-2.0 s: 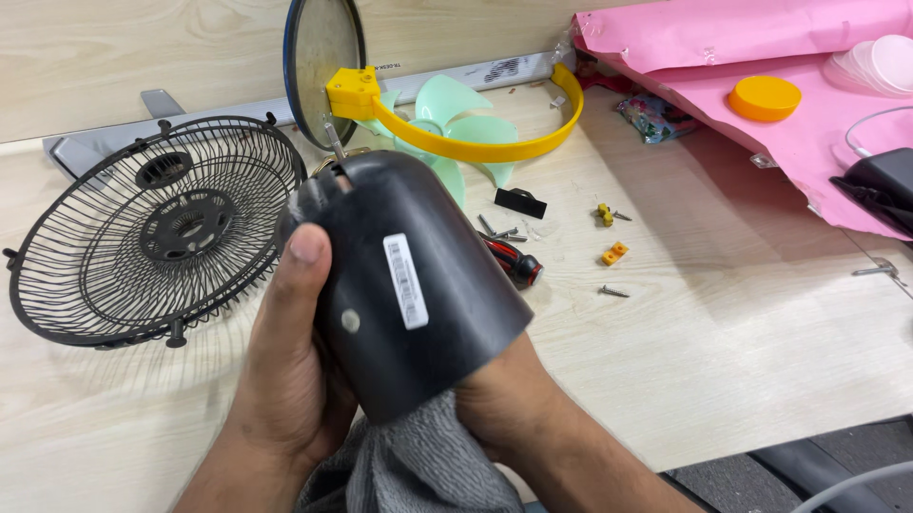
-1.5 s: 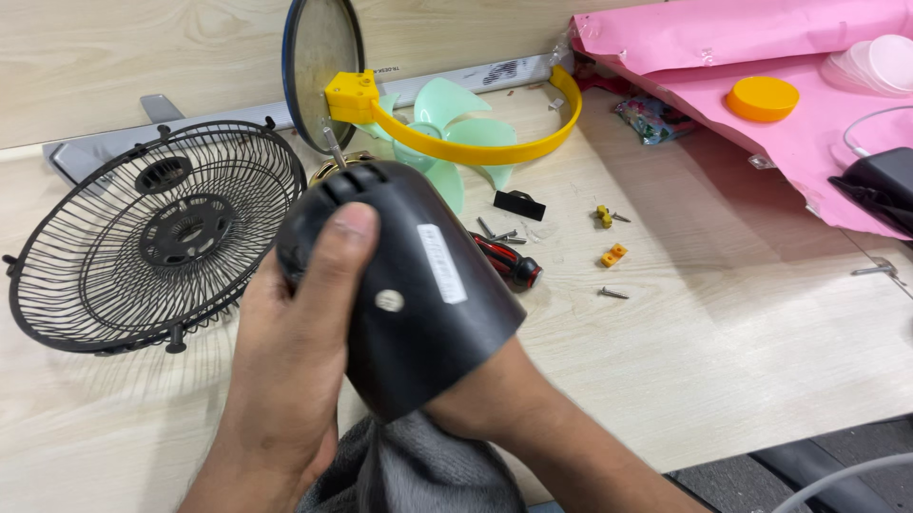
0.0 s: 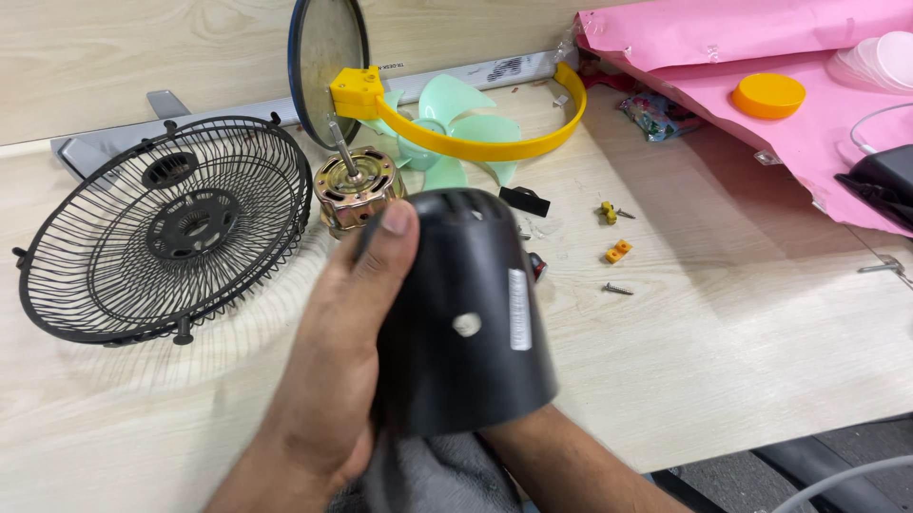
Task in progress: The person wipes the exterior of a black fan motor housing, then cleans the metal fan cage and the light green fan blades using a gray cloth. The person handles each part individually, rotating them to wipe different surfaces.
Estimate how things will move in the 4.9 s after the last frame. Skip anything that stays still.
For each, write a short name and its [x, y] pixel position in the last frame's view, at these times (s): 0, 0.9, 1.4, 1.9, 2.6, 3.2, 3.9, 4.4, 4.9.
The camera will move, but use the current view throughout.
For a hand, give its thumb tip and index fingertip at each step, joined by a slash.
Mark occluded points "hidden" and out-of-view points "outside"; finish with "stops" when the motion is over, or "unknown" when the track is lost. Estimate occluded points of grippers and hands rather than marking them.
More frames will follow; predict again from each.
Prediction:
black fan motor housing: [449, 313] [352, 232] [299, 259] [236, 252] [299, 258] [367, 279] [356, 283] [326, 256] [359, 247]
gray cloth: [428, 476] [394, 465] [426, 431] [394, 391] [407, 429] [428, 423] [432, 407] [369, 450] [397, 447]
left hand: [392, 215]/[451, 211] [288, 207]/[333, 189] [342, 290]/[258, 208] [312, 283]/[157, 202] [377, 289]/[269, 213] [393, 353]/[334, 197] [408, 361]/[291, 183] [361, 282]/[299, 202] [390, 273]/[339, 188]
right hand: [388, 307]/[404, 244] [360, 347]/[357, 297] [427, 289]/[398, 286] [459, 241]/[395, 233] [406, 224]/[394, 184] [423, 215]/[406, 175] [463, 188]/[435, 173] [412, 266]/[425, 168] [452, 226]/[438, 153]

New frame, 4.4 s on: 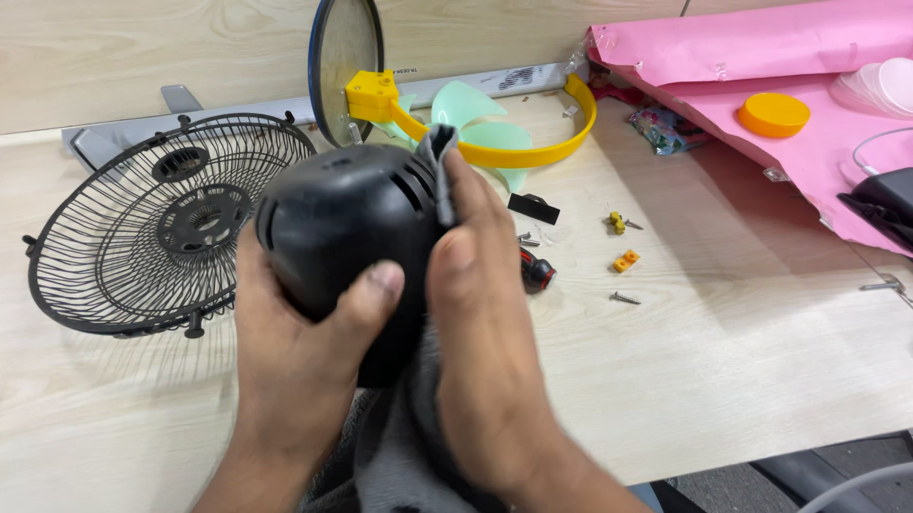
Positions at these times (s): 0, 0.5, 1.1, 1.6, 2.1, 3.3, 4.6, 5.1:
black fan motor housing: [354, 249] [388, 242] [445, 279] [408, 254] [378, 247] [415, 232] [392, 194] [368, 195]
gray cloth: [399, 435] [421, 435] [503, 416] [454, 420] [482, 397] [493, 397] [462, 357] [441, 353]
left hand: [389, 275]/[328, 197] [419, 267]/[368, 185] [370, 219]/[372, 203] [457, 261]/[414, 206] [378, 262]/[372, 212] [498, 327]/[371, 182] [350, 156]/[389, 159] [358, 160]/[359, 150]
right hand: [452, 257]/[455, 168] [484, 223]/[467, 154] [561, 196]/[467, 200] [532, 209]/[505, 185] [525, 220]/[438, 216] [521, 242]/[458, 244] [487, 235]/[495, 192] [479, 265]/[473, 193]

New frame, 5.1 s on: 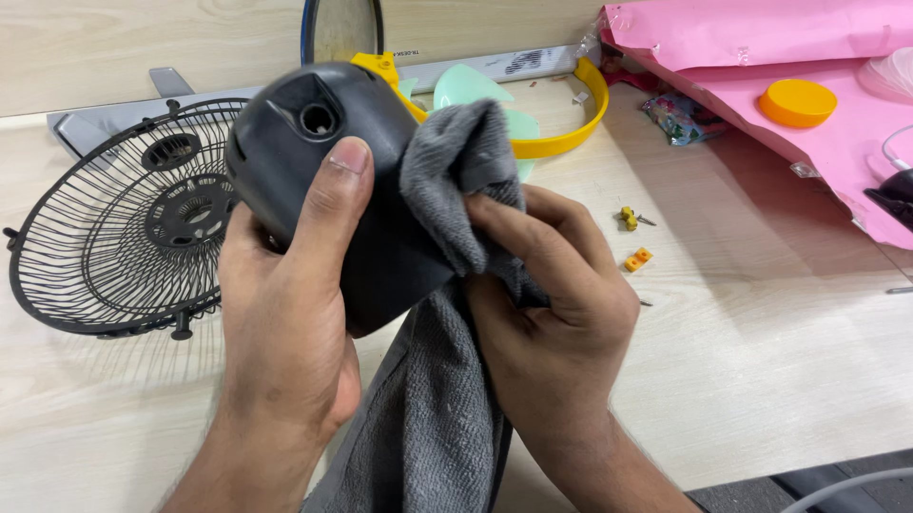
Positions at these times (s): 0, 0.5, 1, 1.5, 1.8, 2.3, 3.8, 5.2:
black fan motor housing: [357, 192] [367, 208] [399, 182] [351, 197] [255, 222] [157, 351] [614, 138] [618, 157]
gray cloth: [435, 363] [440, 417] [436, 418] [413, 418] [417, 399] [423, 409] [528, 351] [457, 391]
black wire fan cage with slotted hub: [193, 212] [193, 212] [193, 212] [193, 212] [193, 212] [193, 212] [193, 212] [211, 199]
left hand: [344, 155]/[348, 142] [352, 182]/[343, 163] [283, 241]/[342, 185] [332, 196]/[327, 159] [346, 274]/[179, 178] [243, 398]/[22, 302] [623, 190]/[563, 92] [277, 245]/[270, 206]
right hand: [478, 268]/[472, 191] [467, 247]/[466, 215] [466, 258]/[454, 234] [430, 279]/[418, 267] [438, 269]/[420, 265] [490, 274]/[452, 265] [578, 251]/[564, 260] [504, 255]/[489, 265]

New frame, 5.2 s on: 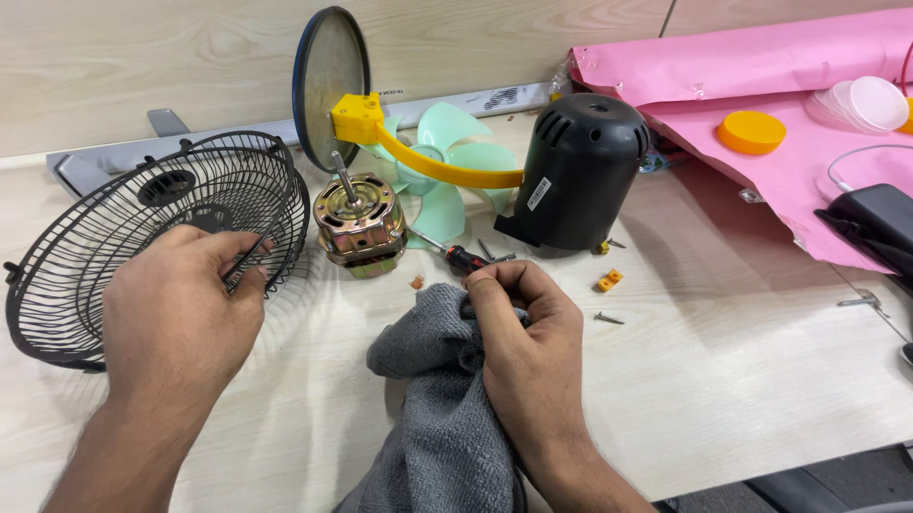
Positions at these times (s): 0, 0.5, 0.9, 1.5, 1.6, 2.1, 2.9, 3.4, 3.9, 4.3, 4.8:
gray cloth: [435, 413] [405, 442] [466, 468] [511, 476] [540, 483] [378, 465] [379, 433] [348, 390] [311, 382] [293, 418] [333, 399]
black wire fan cage with slotted hub: [193, 235] [184, 211] [349, 217] [300, 220] [286, 219] [356, 305] [341, 308] [338, 296] [327, 266] [395, 254] [321, 246]
left hand: [258, 277]/[252, 240] [290, 334]/[290, 289] [411, 442]/[428, 370] [75, 295]/[203, 267] [31, 302]/[175, 275] [105, 343]/[269, 319] [20, 371]/[212, 350] [131, 299]/[258, 307] [87, 268]/[240, 271] [125, 270]/[257, 270] [28, 310]/[207, 275]
right hand: [476, 279]/[463, 289] [405, 254]/[385, 287] [484, 306]/[447, 304] [482, 332]/[501, 345] [503, 402]/[507, 374] [337, 249]/[408, 140] [397, 285]/[376, 148] [378, 253]/[317, 154] [339, 215]/[245, 125] [261, 251]/[130, 167] [384, 198]/[388, 86]

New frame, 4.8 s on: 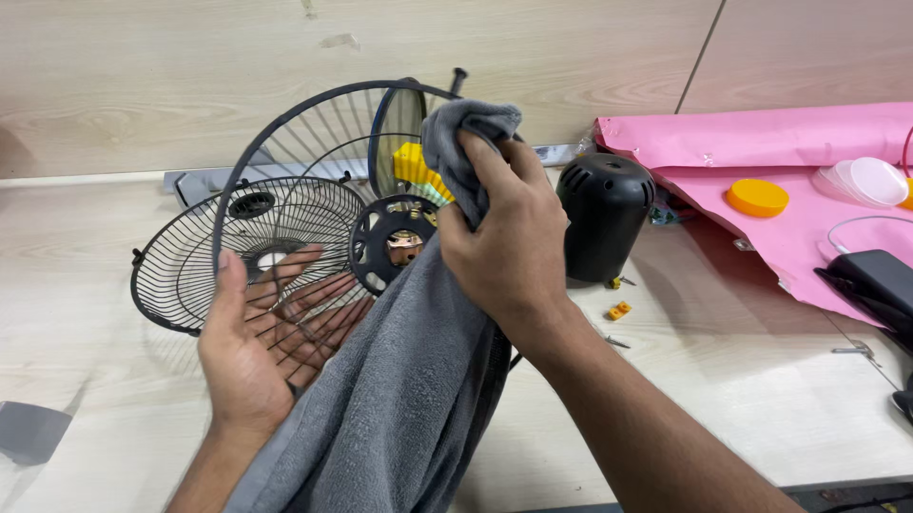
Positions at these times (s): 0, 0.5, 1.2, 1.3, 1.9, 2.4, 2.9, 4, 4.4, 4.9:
gray cloth: [399, 356] [339, 259] [367, 217] [330, 240] [346, 268] [462, 369] [494, 262] [411, 430] [375, 449] [432, 371]
black wire fan cage with slotted hub: [397, 245] [436, 227] [448, 214] [426, 191] [382, 165] [353, 174] [389, 194] [374, 136] [338, 113] [356, 164]
left hand: [216, 258]/[317, 255] [224, 201]/[331, 207] [201, 203]/[325, 217] [194, 204]/[315, 213] [157, 230]/[267, 209] [155, 202]/[257, 191] [198, 207]/[297, 201] [174, 198]/[230, 170] [181, 174]/[202, 172] [196, 182]/[217, 189]
right hand: [454, 208]/[467, 130] [322, 334]/[289, 272] [336, 311]/[335, 232] [313, 343]/[306, 272] [330, 349]/[317, 306] [460, 267]/[454, 243] [558, 248]/[586, 205] [361, 356]/[363, 377] [356, 386]/[356, 393] [462, 244]/[464, 213]

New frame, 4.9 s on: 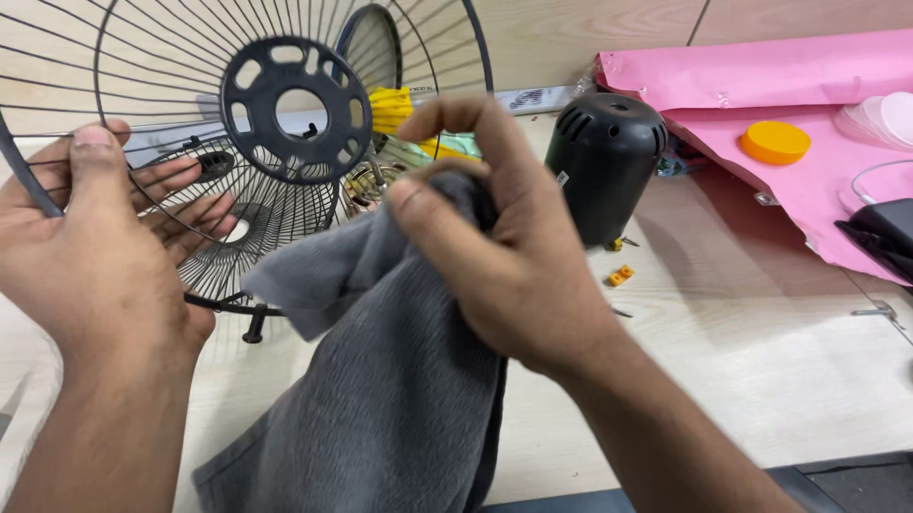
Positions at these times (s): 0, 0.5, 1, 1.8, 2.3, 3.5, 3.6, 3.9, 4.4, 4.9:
gray cloth: [385, 363] [351, 348] [367, 370] [366, 278] [284, 323] [355, 257] [309, 245] [235, 276] [290, 338] [367, 266]
black wire fan cage with slotted hub: [297, 111] [292, 111] [374, 135] [300, 165] [305, 152] [253, 225] [177, 213] [416, 213] [278, 177] [274, 233]
left hand: [82, 139]/[118, 147] [65, 106]/[112, 112] [183, 181]/[270, 164] [137, 235]/[165, 174] [59, 204]/[136, 147] [102, 258]/[166, 204] [129, 266]/[197, 211] [128, 257]/[176, 219] [18, 233]/[107, 183] [80, 236]/[165, 191]
right hand: [416, 205]/[417, 165] [357, 317]/[342, 284] [364, 313]/[338, 276] [433, 91]/[473, 45] [281, 393]/[264, 314] [407, 132]/[445, 50] [361, 139]/[430, 42] [242, 306]/[194, 192] [324, 345]/[243, 301] [386, 199]/[350, 116]

